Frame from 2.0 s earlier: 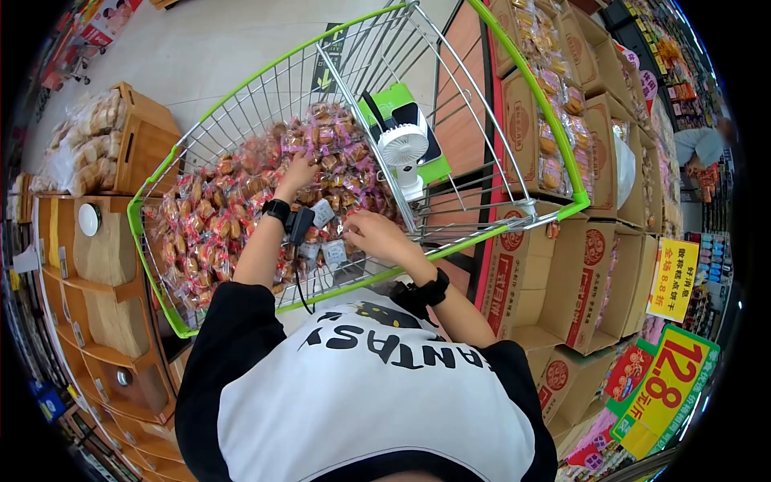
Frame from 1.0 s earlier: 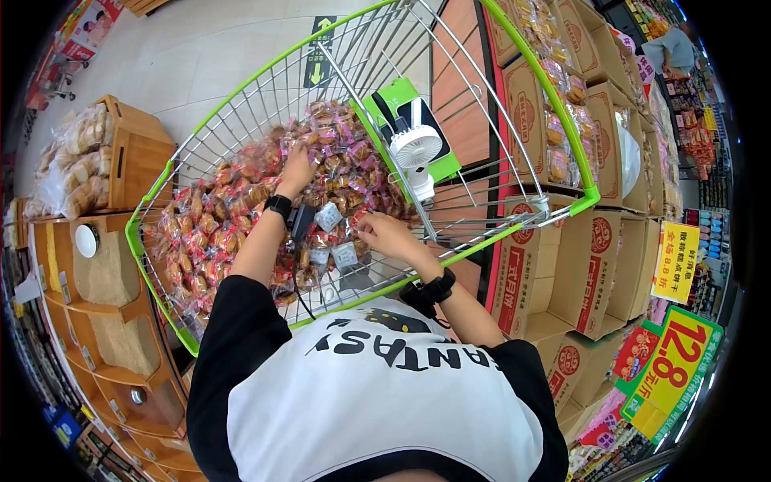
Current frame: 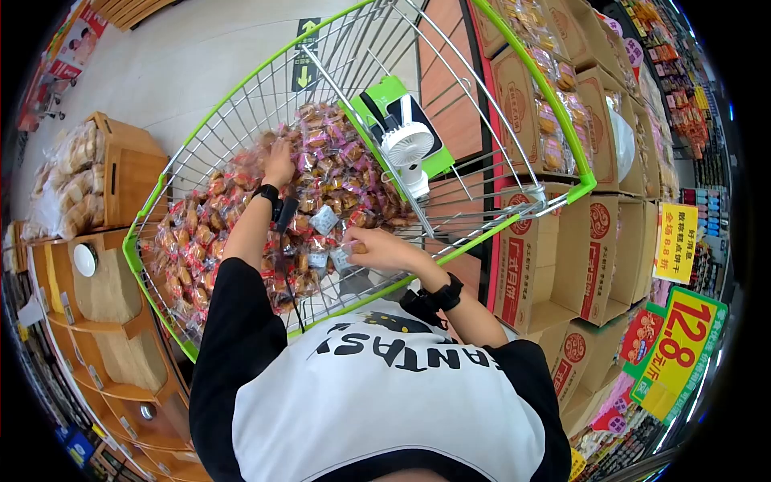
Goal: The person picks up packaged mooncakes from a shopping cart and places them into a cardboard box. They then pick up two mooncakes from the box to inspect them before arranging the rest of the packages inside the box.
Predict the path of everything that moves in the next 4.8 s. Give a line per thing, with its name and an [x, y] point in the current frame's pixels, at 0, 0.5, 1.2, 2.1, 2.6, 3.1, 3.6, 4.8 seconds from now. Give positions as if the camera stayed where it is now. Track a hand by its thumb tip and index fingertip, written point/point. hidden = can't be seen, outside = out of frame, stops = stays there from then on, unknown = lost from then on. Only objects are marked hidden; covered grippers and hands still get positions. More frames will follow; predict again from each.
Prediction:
pink-wrapped mooncake: [357, 247] [421, 265] [506, 307] [609, 343] [626, 362] [635, 358] [655, 355] [610, 280]
pink-wrapped mooncake: hidden [275, 141] [281, 156] [565, 304] [615, 321] [648, 310] [657, 285] [606, 259]
left hand: [288, 158]/[291, 141] [289, 157]/[288, 138] [286, 143]/[288, 140] [526, 300]/[543, 247] [587, 309]/[615, 289] [630, 304]/[653, 300] [648, 286]/[667, 287] [600, 261]/[607, 263]
right hand: [350, 257]/[346, 240] [421, 295]/[384, 225] [480, 323]/[460, 258] [580, 341]/[619, 300] [606, 356]/[628, 345] [623, 353]/[636, 352] [645, 352]/[655, 354] [596, 282]/[604, 277]

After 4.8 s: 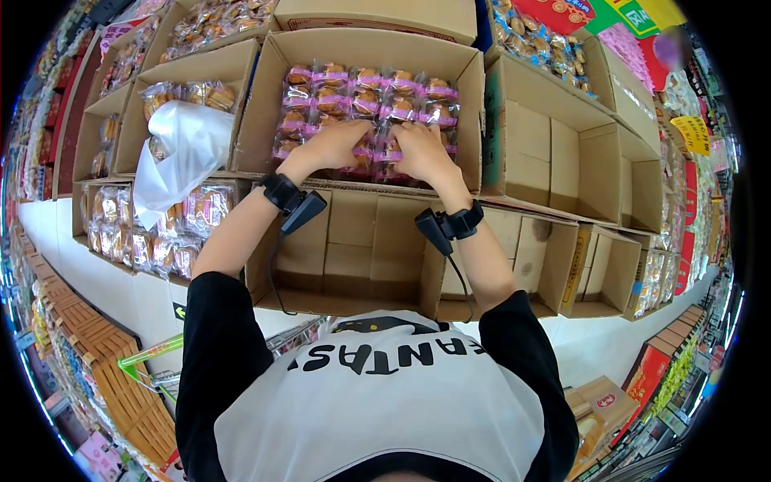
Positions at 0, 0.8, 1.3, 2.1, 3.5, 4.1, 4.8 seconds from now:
pink-wrapped mooncake: [396, 142] [398, 139] [397, 141] [396, 135] [399, 191] [399, 191] hidden
pink-wrapped mooncake: [358, 142] [364, 134] [363, 133] [364, 131] [366, 197] [366, 197] hidden
left hand: [360, 157]/[371, 129] [354, 161]/[377, 135] [353, 154]/[366, 130] [347, 123]/[351, 118] [275, 381]/[273, 375] outside/[276, 475] [269, 458]/[276, 451]
right hand: [401, 161]/[396, 137] [396, 162]/[393, 145] [399, 160]/[396, 145] [395, 124]/[399, 129] [358, 377]/[348, 376] [354, 431]/[342, 428] [329, 446]/[319, 443]

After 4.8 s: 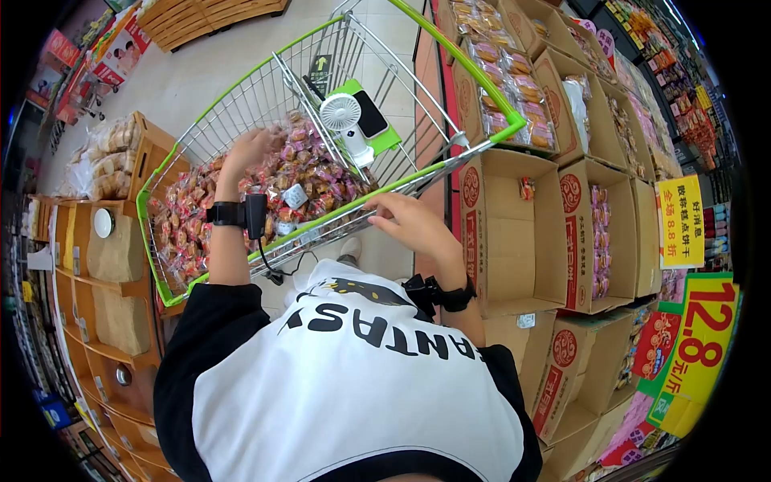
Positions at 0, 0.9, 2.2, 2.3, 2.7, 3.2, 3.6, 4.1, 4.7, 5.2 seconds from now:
pink-wrapped mooncake: hidden hidden hidden hidden [267, 138] [278, 157] [294, 164] [372, 153] [460, 190] [543, 254]
pink-wrapped mooncake: hidden hidden hidden hidden [261, 138] [262, 167] [249, 160] [277, 140] [374, 155] [488, 205]
left hand: [268, 126]/[271, 139] [267, 145]/[256, 130] [280, 141]/[279, 138] [277, 138]/[275, 137] [267, 137]/[263, 128] [255, 166]/[264, 156] [241, 158]/[258, 147] [259, 121]/[292, 115] [372, 177]/[382, 124] [466, 211]/[510, 194]
right hand: [375, 218]/[373, 204] [296, 192]/[295, 185] [302, 181]/[303, 177] [302, 182]/[303, 178] [298, 184]/[298, 179] [282, 165]/[286, 139] [286, 175]/[302, 156] [352, 166]/[380, 141] [449, 198]/[478, 172] [539, 262]/[560, 241]

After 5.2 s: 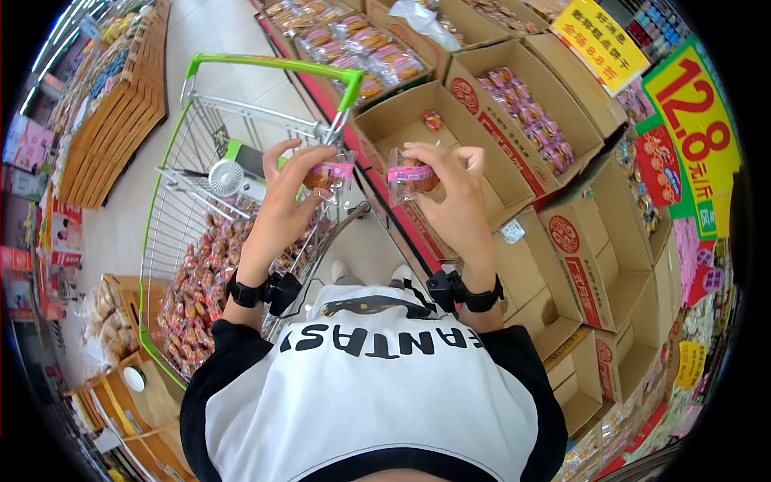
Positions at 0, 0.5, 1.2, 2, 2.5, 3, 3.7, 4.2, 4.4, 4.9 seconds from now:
pink-wrapped mooncake: [412, 176] [540, 185] [631, 202] [586, 146] [556, 152] [547, 166] [548, 166] [547, 166] [550, 162] [555, 156]
pink-wrapped mooncake: [326, 175] [485, 183] [572, 130] [562, 101] [555, 102] [547, 68] [550, 64] [540, 60] [539, 58] [557, 51]
left hand: [318, 193]/[333, 152] [447, 196]/[459, 156] [530, 130]/[522, 124] [542, 118]/[562, 102] [530, 116]/[556, 107] [526, 89]/[544, 69] [528, 86]/[540, 65] [515, 77]/[530, 55] [514, 74]/[529, 54] [529, 58]/[549, 44]
right hand: [420, 185]/[414, 151] [534, 201]/[553, 172] [627, 213]/[637, 204] [582, 151]/[600, 135] [553, 163]/[560, 142] [543, 176]/[545, 162] [541, 178]/[545, 162] [541, 180]/[540, 173] [544, 173]/[543, 168] [589, 143]/[591, 139]

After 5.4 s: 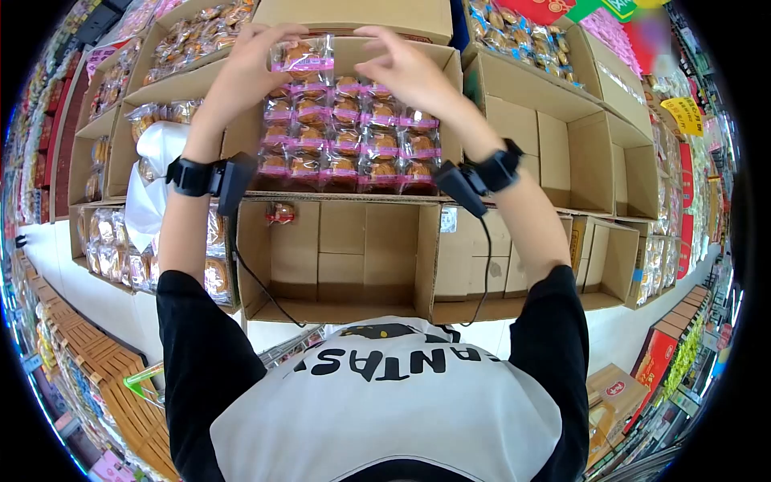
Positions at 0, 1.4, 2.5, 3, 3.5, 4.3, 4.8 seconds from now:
pink-wrapped mooncake: [302, 59] [271, 86] hidden [297, 334] hidden hidden hidden
left hand: [280, 71]/[302, 27] [270, 103]/[277, 76] [301, 147]/[309, 121] [338, 327]/[335, 308] [324, 430]/[315, 420] [291, 475]/[282, 469] [290, 447]/[286, 441]
right hand: [361, 64]/[360, 35] [294, 93]/[287, 78] [336, 190]/[314, 173] [351, 388]/[330, 380] [327, 457]/[314, 456] [312, 473]/[305, 472] [316, 467]/[314, 469]

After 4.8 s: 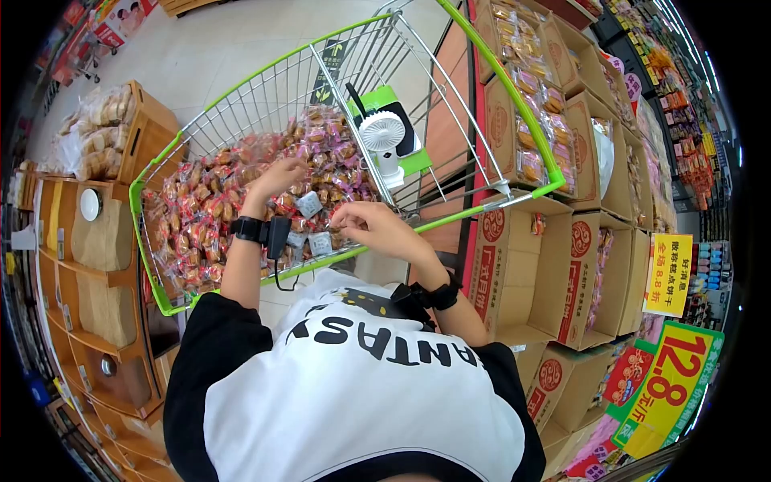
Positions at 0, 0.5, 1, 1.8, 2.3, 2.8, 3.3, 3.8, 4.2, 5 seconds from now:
pink-wrapped mooncake: hidden hidden hidden [322, 134] [317, 149] [316, 172] [354, 177] [400, 194] [467, 228] [589, 340]
pink-wrapped mooncake: hidden hidden hidden [312, 132] [306, 146] [288, 172] [309, 174] [353, 188] [428, 217] [568, 318]
left hand: [303, 167]/[307, 163] [321, 169]/[321, 165] [321, 148]/[318, 120] [323, 146]/[319, 125] [320, 156]/[309, 137] [308, 191]/[297, 155] [304, 198]/[307, 146] [337, 210]/[361, 159] [415, 240]/[437, 194] [552, 330]/[581, 304]
right hand: [348, 227]/[339, 221] [327, 197]/[332, 210] [331, 191]/[333, 195] [328, 194]/[329, 195] [326, 197]/[333, 180] [310, 186]/[326, 152] [346, 197]/[362, 155] [377, 223]/[407, 172] [438, 240]/[477, 204] [578, 340]/[604, 327]

